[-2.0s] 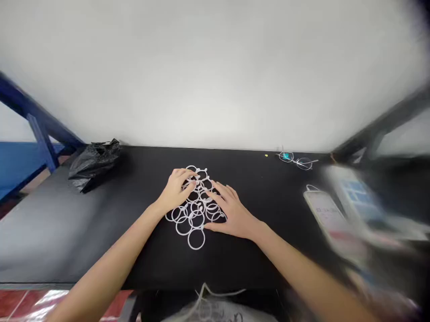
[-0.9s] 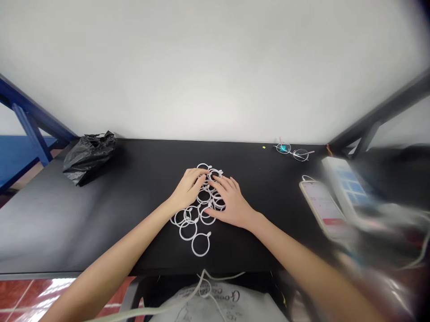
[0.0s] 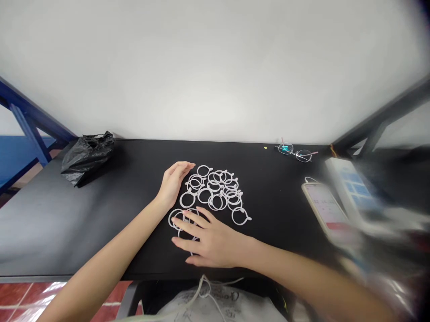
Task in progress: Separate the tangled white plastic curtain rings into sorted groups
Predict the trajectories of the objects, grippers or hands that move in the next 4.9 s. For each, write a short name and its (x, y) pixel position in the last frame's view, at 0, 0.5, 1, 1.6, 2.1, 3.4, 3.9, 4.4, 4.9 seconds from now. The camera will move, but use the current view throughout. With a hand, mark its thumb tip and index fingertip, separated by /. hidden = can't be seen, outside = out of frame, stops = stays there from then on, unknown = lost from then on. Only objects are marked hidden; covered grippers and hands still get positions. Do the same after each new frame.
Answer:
pile of loose white curtain rings: (212, 195) (217, 188) (219, 184) (223, 184) stops
bunch of white curtain rings: hidden hidden hidden (187, 195) (185, 192) (209, 190) (206, 188) (207, 188) (201, 185)
left hand: (188, 163)/(191, 166) (188, 170)/(192, 166) (189, 187)/(198, 173) (185, 191)/(195, 176) (189, 191)/(193, 181) (205, 179)/(218, 178) (190, 167)/(214, 170) (182, 165)/(218, 171) (189, 167)/(210, 179)
right hand: (187, 260)/(176, 240) (210, 220)/(206, 226) (213, 204)/(206, 204) (212, 202)/(206, 203) (212, 205)/(205, 209) (226, 188)/(226, 186) (227, 205)/(227, 206) (226, 206)/(228, 211) (229, 187)/(232, 194)

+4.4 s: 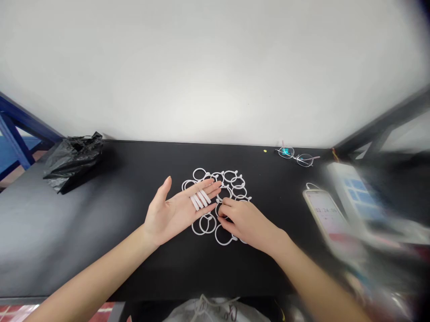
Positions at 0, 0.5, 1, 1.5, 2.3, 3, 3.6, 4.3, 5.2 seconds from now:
bunch of white curtain rings: (200, 199) (193, 198) (197, 200) (212, 231) (209, 225) (209, 225) (210, 219) (208, 210) (152, 186)
left hand: (173, 173)/(213, 180) (181, 177)/(204, 190) (183, 178)/(209, 185) (230, 284)/(236, 266) (189, 226)/(202, 278) (211, 219)/(219, 207) (209, 211)/(218, 201) (209, 204)/(209, 207) (155, 188)/(152, 193)
right hand: (222, 216)/(224, 222) (225, 198)/(229, 206) (228, 190)/(226, 197) (200, 231)/(189, 220) (212, 239)/(210, 219) (197, 236)/(201, 241) (201, 213)/(197, 230) (207, 209)/(208, 226) (227, 185)/(222, 182)

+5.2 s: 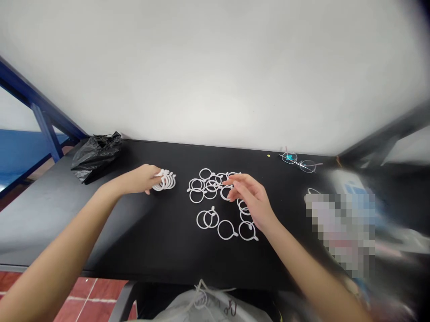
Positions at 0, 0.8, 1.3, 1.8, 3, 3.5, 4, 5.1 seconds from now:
bunch of white curtain rings: (164, 181) (152, 183) stops
bunch of white curtain rings: hidden (208, 219) (213, 212) (203, 190) (219, 210) (219, 205) (222, 210) (217, 207)
left hand: (166, 184)/(163, 188) (185, 195)/(184, 191) (209, 219)/(207, 224) (202, 182)/(215, 188) (214, 219)/(213, 234) (226, 212)/(229, 227) (228, 220)/(234, 235) (218, 212)/(223, 241)
right hand: (231, 183)/(227, 181) (226, 237)/(227, 242) (231, 204)/(229, 205) (227, 197)/(229, 202) (220, 225)/(220, 207) (218, 201)/(214, 201) (218, 211)/(226, 222) (226, 217)/(214, 198)

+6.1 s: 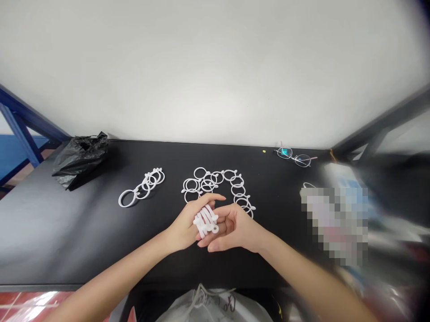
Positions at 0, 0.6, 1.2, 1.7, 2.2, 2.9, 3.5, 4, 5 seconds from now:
bunch of white curtain rings: (206, 221) (204, 224) (206, 219) (206, 219) (205, 219) (205, 221) (149, 202) (142, 202) (135, 211)
left hand: (216, 221)/(225, 204) (217, 224)/(227, 211) (216, 224)/(225, 206) (211, 219)/(223, 201) (206, 217)/(216, 201) (212, 202)/(223, 201) (153, 197)/(141, 206) (139, 194)/(143, 188) (137, 202)/(142, 190)
right hand: (209, 254)/(201, 230) (203, 221)/(205, 235) (201, 226)/(200, 229) (195, 248)/(199, 230) (199, 230)/(199, 237) (216, 229)/(210, 250) (234, 192)/(225, 188) (249, 227)/(243, 218) (251, 221)/(250, 225)

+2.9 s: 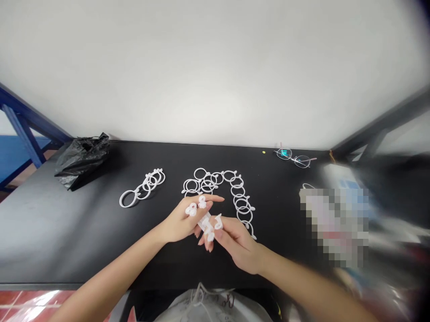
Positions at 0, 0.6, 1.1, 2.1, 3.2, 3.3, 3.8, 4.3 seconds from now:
bunch of white curtain rings: (206, 221) (151, 201) (144, 202) (137, 209) stops
bunch of white curtain rings: hidden hidden (245, 223) (247, 222) (223, 206) (221, 202) (206, 187) (205, 197)
left hand: (212, 202)/(223, 201) (155, 197)/(143, 205) (141, 194)/(145, 187) (139, 201)/(144, 189) (217, 217)/(226, 190) (217, 210)/(226, 194) (206, 184)/(210, 175) (212, 189)/(212, 183)
right hand: (216, 228)/(210, 249) (234, 192)/(226, 188) (249, 227)/(243, 218) (251, 221)/(250, 225) (224, 205)/(218, 202) (222, 203)/(217, 202) (229, 201)/(236, 198) (226, 197)/(229, 200)

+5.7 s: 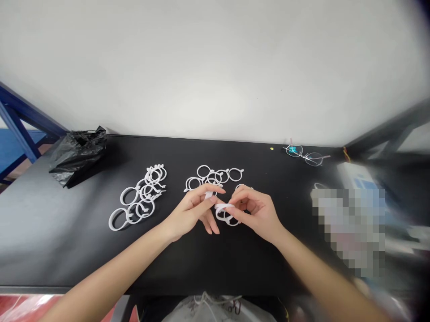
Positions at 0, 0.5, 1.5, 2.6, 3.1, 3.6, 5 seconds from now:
bunch of white curtain rings: (218, 205) (211, 194) (214, 188) (222, 212) (221, 219) (217, 221) (155, 182)
left hand: (221, 196)/(224, 193) (216, 192)/(221, 184) (219, 209)/(233, 214) (222, 210)/(222, 192) (214, 216)/(224, 210) (217, 216)/(221, 216) (173, 184)/(181, 187)
right hand: (228, 211)/(230, 209) (232, 214)/(232, 210) (230, 198)/(227, 197) (224, 217)/(222, 215) (212, 225)/(213, 228) (215, 212)/(211, 238) (241, 197)/(230, 188)

